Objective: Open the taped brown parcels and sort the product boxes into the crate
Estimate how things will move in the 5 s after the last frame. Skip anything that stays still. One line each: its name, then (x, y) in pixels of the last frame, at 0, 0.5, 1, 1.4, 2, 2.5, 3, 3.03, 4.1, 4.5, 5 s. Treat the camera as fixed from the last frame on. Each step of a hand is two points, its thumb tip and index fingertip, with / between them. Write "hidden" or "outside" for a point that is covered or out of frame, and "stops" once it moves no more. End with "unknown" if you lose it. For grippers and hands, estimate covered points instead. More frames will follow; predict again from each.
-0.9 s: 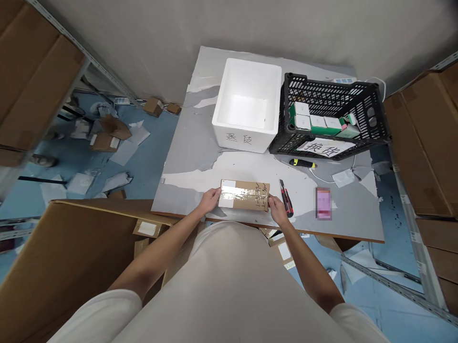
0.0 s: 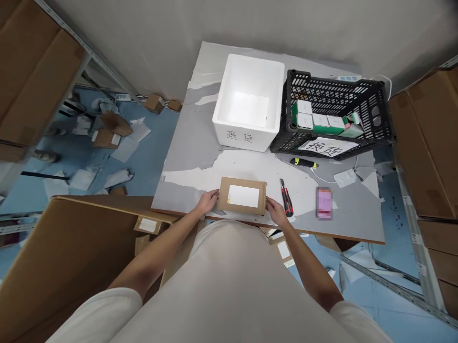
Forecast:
small taped brown cardboard parcel: (243, 195) (245, 190) (245, 191) (245, 190) (246, 189) (247, 190) (249, 192) (248, 192) (243, 175) (246, 184) (246, 184)
red and black utility knife: (286, 198) (286, 198) (286, 195) (259, 182) (249, 193) (297, 202) (286, 209) (285, 209) (282, 199) (265, 191) (268, 207)
left hand: (218, 195)/(222, 192) (225, 194)/(224, 192) (225, 192)/(223, 186) (230, 206)/(237, 199) (226, 203)/(236, 197) (226, 203)/(236, 198) (243, 206)/(244, 177) (243, 206)/(244, 177) (247, 192)/(228, 172) (235, 203)/(232, 189) (235, 168)/(236, 161)
right hand: (267, 204)/(263, 196) (268, 197)/(265, 196) (283, 199)/(287, 195) (264, 191)/(260, 179) (262, 195)/(244, 187) (315, 209)/(292, 199) (285, 214)/(285, 201) (285, 215)/(285, 201) (281, 205)/(279, 202) (264, 192)/(263, 191) (267, 206)/(267, 207)

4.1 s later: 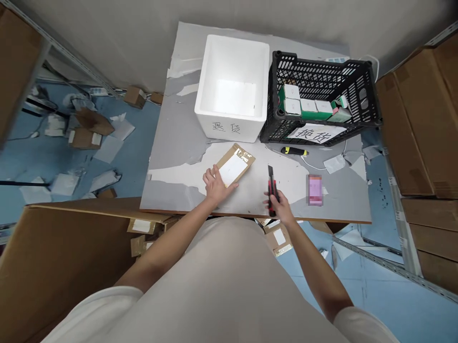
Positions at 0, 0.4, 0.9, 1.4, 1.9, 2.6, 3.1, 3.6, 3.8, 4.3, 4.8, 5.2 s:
small taped brown cardboard parcel: (233, 168) (236, 177) (236, 176) (234, 179) (234, 179) (235, 181) (234, 180) (236, 188) (237, 186) (237, 184) (239, 188) (238, 183)
red and black utility knife: (272, 190) (254, 183) (258, 198) (270, 183) (269, 194) (273, 205) (275, 183) (267, 177) (265, 177) (266, 196) (271, 187) (269, 177)
left hand: (237, 184)/(216, 165) (226, 197)/(222, 183) (224, 161)/(224, 153) (223, 187)/(214, 167) (230, 195)/(226, 166) (230, 196)/(226, 166) (227, 191)/(215, 165) (216, 182)/(216, 185) (219, 179)/(218, 185) (217, 200)/(216, 190) (214, 192)/(215, 194) (222, 190)/(217, 187)
right hand: (272, 196)/(270, 192) (254, 184)/(254, 183) (258, 198)/(258, 198) (268, 185)/(268, 184) (268, 195)/(267, 187) (274, 207)/(270, 199) (267, 192)/(274, 181) (260, 183)/(265, 182) (259, 179)/(264, 181) (259, 203)/(263, 196) (263, 194)/(269, 194) (263, 182)/(267, 182)

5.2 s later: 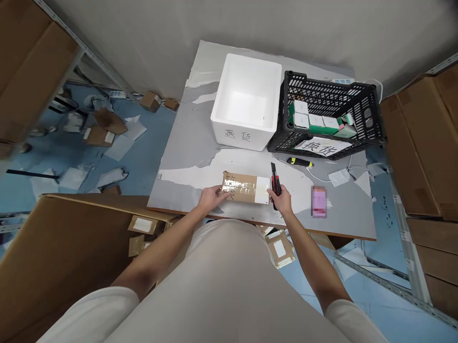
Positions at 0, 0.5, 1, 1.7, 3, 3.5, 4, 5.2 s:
red and black utility knife: (276, 185) (242, 189) (256, 191) (286, 204) (287, 228) (262, 190) (271, 197) (276, 192)
left hand: (229, 194)/(225, 191) (230, 204)/(241, 198) (230, 204)/(240, 198) (243, 207)/(245, 180) (246, 204)/(244, 175) (234, 194)/(230, 182) (234, 186)/(231, 172) (237, 194)/(232, 172)
right hand: (269, 189)/(273, 190) (251, 193)/(238, 185) (268, 195)/(252, 189) (288, 211)/(288, 201) (288, 231)/(288, 218) (261, 191)/(260, 189) (269, 198)/(267, 197) (275, 193)/(274, 188)

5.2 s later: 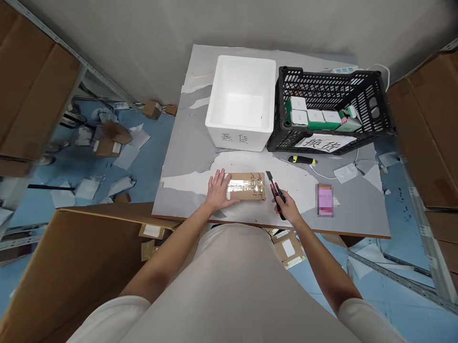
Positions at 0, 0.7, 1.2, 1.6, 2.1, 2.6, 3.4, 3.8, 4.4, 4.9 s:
red and black utility knife: (276, 194) (274, 196) (274, 197) (279, 207) (271, 201) (278, 216) (274, 198) (258, 217) stops
left hand: (237, 198)/(231, 176) (240, 202)/(233, 175) (240, 202)/(233, 175) (240, 203)/(233, 176) (240, 203)/(233, 176) (240, 204)/(234, 176) (236, 209)/(237, 196) (234, 210)/(238, 197) (233, 209)/(237, 196) (221, 200)/(222, 177)
right hand: (276, 195)/(275, 189) (276, 203)/(277, 192) (278, 205)/(277, 194) (284, 213)/(282, 202) (279, 205)/(277, 194) (286, 220)/(280, 209) (275, 192)/(281, 180) (250, 182)/(248, 177) (252, 165)/(255, 163) (256, 202)/(256, 196)

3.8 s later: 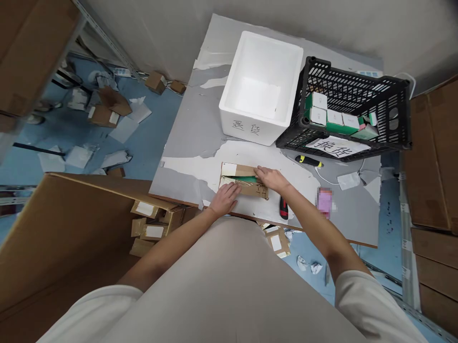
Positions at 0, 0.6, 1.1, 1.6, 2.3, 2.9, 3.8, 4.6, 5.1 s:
small taped brown cardboard parcel: (245, 181) (246, 178) (246, 178) (246, 181) (247, 178) (246, 174) (247, 171) (248, 154) (248, 154)
green and white product box: (245, 179) (245, 179) (245, 179) (245, 179) (245, 179) (244, 175) (245, 173) (266, 198) (244, 195)
left hand: (236, 201)/(242, 189) (235, 200)/(241, 187) (223, 189)/(228, 166) (218, 185)/(228, 167) (232, 196)/(234, 160) (225, 193)/(229, 156) (228, 190)/(230, 157) (244, 211)/(226, 175) (241, 204)/(247, 183)
right hand: (257, 176)/(254, 170) (261, 159)/(263, 157) (259, 197)/(259, 190) (267, 207)/(257, 202) (261, 198)/(268, 170) (263, 186)/(263, 171) (244, 183)/(243, 171) (289, 209)/(293, 202) (261, 202)/(264, 189)

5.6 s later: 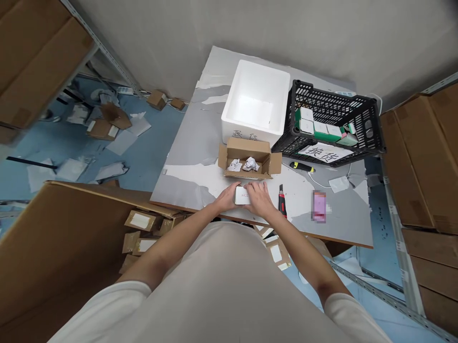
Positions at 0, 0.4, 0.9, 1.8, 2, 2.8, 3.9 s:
cream bottle with metal lid: hidden hidden hidden (244, 193) (244, 192) (247, 191) (266, 153)
left hand: (245, 207)/(241, 182) (244, 206)/(242, 181) (242, 206)/(241, 182) (245, 210)/(242, 190) (243, 205)/(238, 188) (244, 203)/(242, 187) (248, 182)/(244, 169)
right hand: (244, 205)/(243, 188) (243, 202)/(245, 188) (246, 213)/(242, 210) (246, 204)/(244, 186) (248, 203)/(250, 193) (250, 196)/(254, 190) (297, 120)/(285, 118)

